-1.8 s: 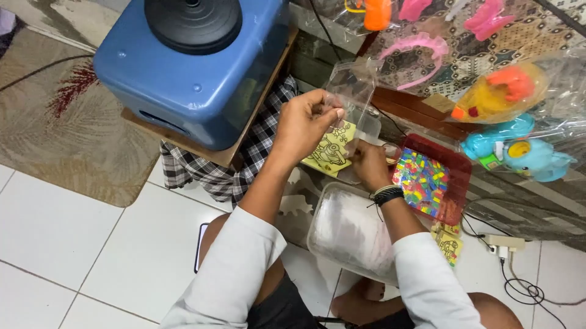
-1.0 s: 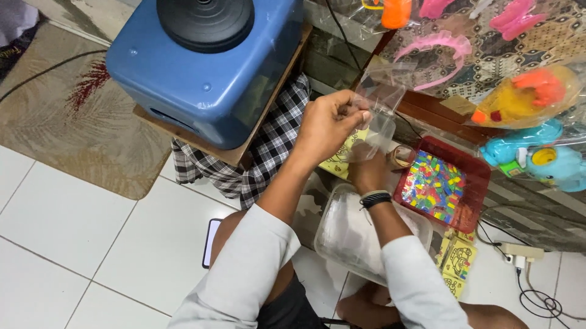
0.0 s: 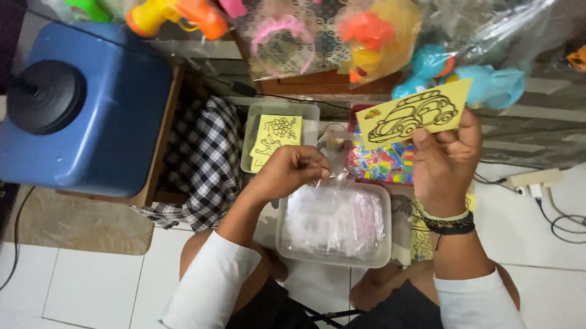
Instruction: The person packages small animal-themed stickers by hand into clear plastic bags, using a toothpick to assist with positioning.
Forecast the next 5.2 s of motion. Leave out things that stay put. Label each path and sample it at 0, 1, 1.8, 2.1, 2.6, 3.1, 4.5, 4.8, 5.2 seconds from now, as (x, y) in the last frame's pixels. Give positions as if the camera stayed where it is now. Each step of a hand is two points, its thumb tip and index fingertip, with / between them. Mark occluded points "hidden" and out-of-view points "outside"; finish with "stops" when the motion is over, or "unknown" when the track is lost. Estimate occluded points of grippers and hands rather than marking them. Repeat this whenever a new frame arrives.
yellow car picture card: (412, 114) (360, 143) (325, 178) (337, 168) (323, 153) (320, 152) (348, 167) (347, 165) (329, 144)
small clear plastic bag: (331, 160) (327, 178) (329, 169) (340, 161) (327, 143) (325, 141) (353, 157) (352, 155) (331, 131)
strip of colored sand packets: hidden hidden hidden hidden hidden hidden (369, 156) (366, 161) (342, 135)
left hand: (325, 176)/(329, 173) (331, 172)/(319, 174) (329, 173)/(330, 167) (323, 174)/(327, 168) (308, 160)/(311, 151) (303, 158)/(308, 151) (329, 171)/(331, 167) (337, 171)/(328, 173) (319, 152)/(321, 141)
right hand: (420, 135)/(448, 104) (384, 145)/(395, 121) (345, 173)/(347, 155) (358, 153)/(363, 150) (404, 160)/(404, 151) (402, 163)/(395, 159) (380, 142)/(374, 137) (380, 145)/(373, 138) (405, 136)/(404, 123)

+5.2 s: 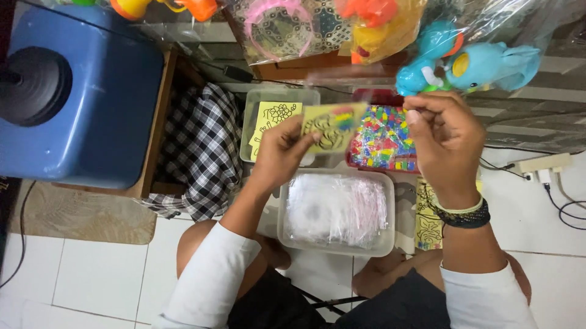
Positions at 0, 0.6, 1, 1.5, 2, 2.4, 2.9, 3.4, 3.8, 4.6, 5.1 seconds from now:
yellow car picture card: (330, 128) (299, 109) (297, 108) (298, 107) (309, 116) (337, 136) (346, 143) (341, 140) (339, 141) (328, 151) (323, 150)
small clear plastic bag: (331, 114) (300, 91) (296, 92) (298, 93) (312, 100) (345, 123) (350, 134) (346, 129) (343, 131) (330, 140) (327, 137)
strip of colored sand packets: (343, 119) (309, 96) (306, 96) (308, 94) (320, 104) (354, 128) (361, 137) (357, 136) (355, 138) hidden hidden
wooden toothpick: hidden hidden hidden hidden (377, 102) (388, 105) (360, 121) hidden hidden hidden hidden
left hand: (319, 137)/(321, 126) (287, 121)/(286, 109) (283, 118)/(284, 106) (285, 117)/(287, 105) (293, 124)/(294, 116) (324, 140)/(324, 134) (329, 145)/(330, 140) (328, 146)/(326, 145) (328, 148)/(325, 147) (319, 133)/(326, 133) (315, 130)/(324, 128)
right hand: (410, 118)/(409, 104) (338, 129)/(352, 100) (323, 109)/(356, 87) (340, 114)/(345, 111) (390, 99)/(400, 89) (402, 108)/(423, 99) (373, 120)/(377, 106) (383, 106)/(382, 91) (365, 129)/(365, 121) (349, 148)/(350, 144) (350, 148)/(349, 142)

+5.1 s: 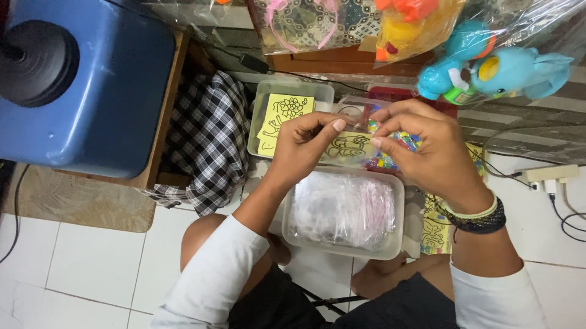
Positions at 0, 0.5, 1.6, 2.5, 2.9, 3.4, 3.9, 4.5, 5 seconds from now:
yellow car picture card: (348, 147) (345, 143) (360, 144) (345, 138) (347, 139) (343, 142) (353, 145) (510, 145) (492, 188)
small clear plastic bag: (353, 133) (350, 126) (368, 122) (346, 134) (348, 136) (343, 141) (353, 145) (510, 145) (492, 188)
strip of colored sand packets: hidden hidden (352, 161) (340, 156) (342, 152) (340, 156) (352, 166) (495, 171) (484, 204)
left hand: (340, 125)/(349, 124) (338, 119)/(348, 111) (343, 135)/(356, 116) (332, 127)/(338, 105) (329, 126)/(336, 111) (329, 123)/(330, 120) (331, 128)/(331, 121) (368, 138)/(373, 125) (304, 134)/(301, 127)
right hand: (378, 146)/(377, 139) (375, 131)/(376, 125) (391, 110)/(387, 120) (376, 124)/(379, 107) (377, 128)/(379, 114) (371, 133)/(373, 127) (380, 128)/(385, 112) (529, 135)/(551, 121) (497, 192)/(507, 182)

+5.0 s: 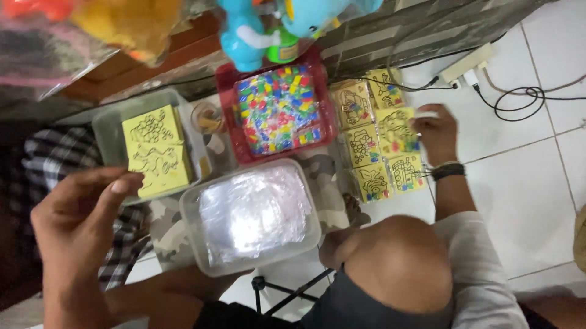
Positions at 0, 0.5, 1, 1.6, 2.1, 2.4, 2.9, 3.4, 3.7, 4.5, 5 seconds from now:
yellow car picture card: (397, 130) (382, 95) (380, 91) (384, 90) (388, 89) (380, 105) stops
small clear plastic bag: (397, 130) (382, 95) (380, 91) (384, 90) (388, 89) (380, 105) stops
strip of colored sand packets: (403, 145) hidden hidden hidden hidden (381, 120) stops
small clear plastic bag: hidden hidden hidden hidden hidden hidden hidden (235, 198) (225, 193) (233, 198) (169, 189)
left hand: (124, 185)/(121, 177) (113, 189)/(110, 180) (123, 189)/(121, 180) (128, 193)/(123, 185) (144, 192)/(143, 185) (223, 228)/(228, 209) (249, 215)/(252, 202) (223, 216)/(221, 206) (221, 214)/(225, 198) (227, 203)/(226, 190) (166, 184)/(164, 173)
right hand: (413, 126)/(419, 112) (401, 96)/(395, 94) (367, 112)/(386, 94) (374, 107)/(388, 94) (379, 107)/(391, 92) (413, 95)/(412, 92) (248, 183)/(238, 168) (252, 185)/(247, 180) (240, 184)/(238, 161) (236, 210)/(230, 191) (220, 174)/(225, 173)

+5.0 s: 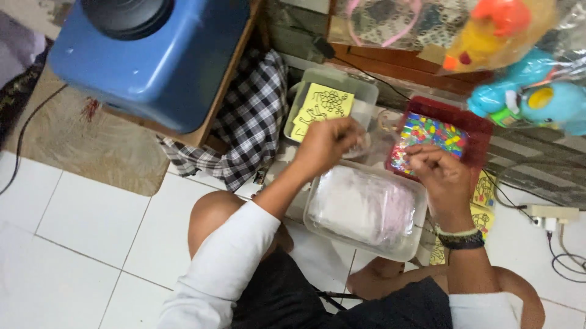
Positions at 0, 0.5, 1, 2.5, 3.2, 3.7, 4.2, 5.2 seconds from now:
yellow deer picture card: (311, 120) (318, 134) (324, 133) (451, 148) (420, 159) (429, 145) (407, 163) (387, 172)
small clear plastic bag: (355, 146) (325, 86) (323, 74) (365, 190) (365, 196) (376, 164) (381, 173) (389, 161)
left hand: (357, 142)/(361, 134) (316, 93)/(315, 82) (316, 89)/(314, 77) (394, 174)/(397, 202) (396, 181)/(406, 207) (380, 169)/(384, 167) (376, 172)/(380, 171) (373, 177)/(379, 170)
right hand: (408, 160)/(409, 161) (307, 141)/(335, 125) (341, 137)/(346, 114) (483, 140)/(484, 135) (421, 161)/(431, 141) (431, 149)/(444, 135) (417, 156)/(428, 141) (403, 157)/(408, 153)

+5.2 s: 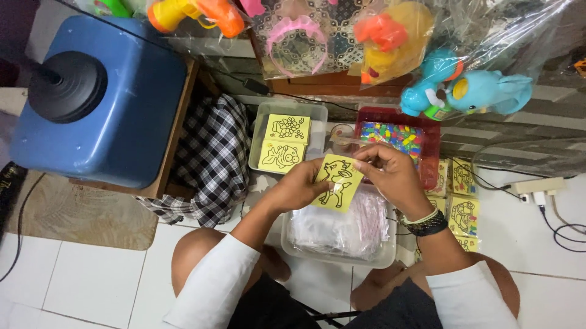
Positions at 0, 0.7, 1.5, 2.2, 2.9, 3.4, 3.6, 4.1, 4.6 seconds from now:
yellow deer picture card: (338, 182) (323, 163) (307, 140) (319, 140) (338, 159) (349, 165) (346, 168) (305, 133) (289, 132)
small clear plastic bag: (341, 171) (327, 153) (308, 127) (321, 127) (347, 148) (354, 155) (351, 158) (305, 119) (291, 116)
strip of colored sand packets: hidden hidden hidden (398, 150) (404, 127) (366, 151) (363, 154) (315, 148) (298, 147)
left hand: (329, 188)/(334, 180) (321, 163)/(319, 155) (305, 138)/(303, 131) (318, 138)/(314, 133) (333, 159)/(325, 158) (340, 168)/(337, 161) (345, 172)/(335, 168) (304, 134)/(301, 128) (284, 131)/(284, 118)
right hand: (351, 165)/(355, 160) (394, 140)/(394, 136) (399, 163)/(394, 157) (399, 149)/(396, 148) (424, 130)/(430, 123) (386, 149)/(380, 142) (382, 150)/(376, 146) (379, 124)/(375, 114) (338, 137)/(340, 132)

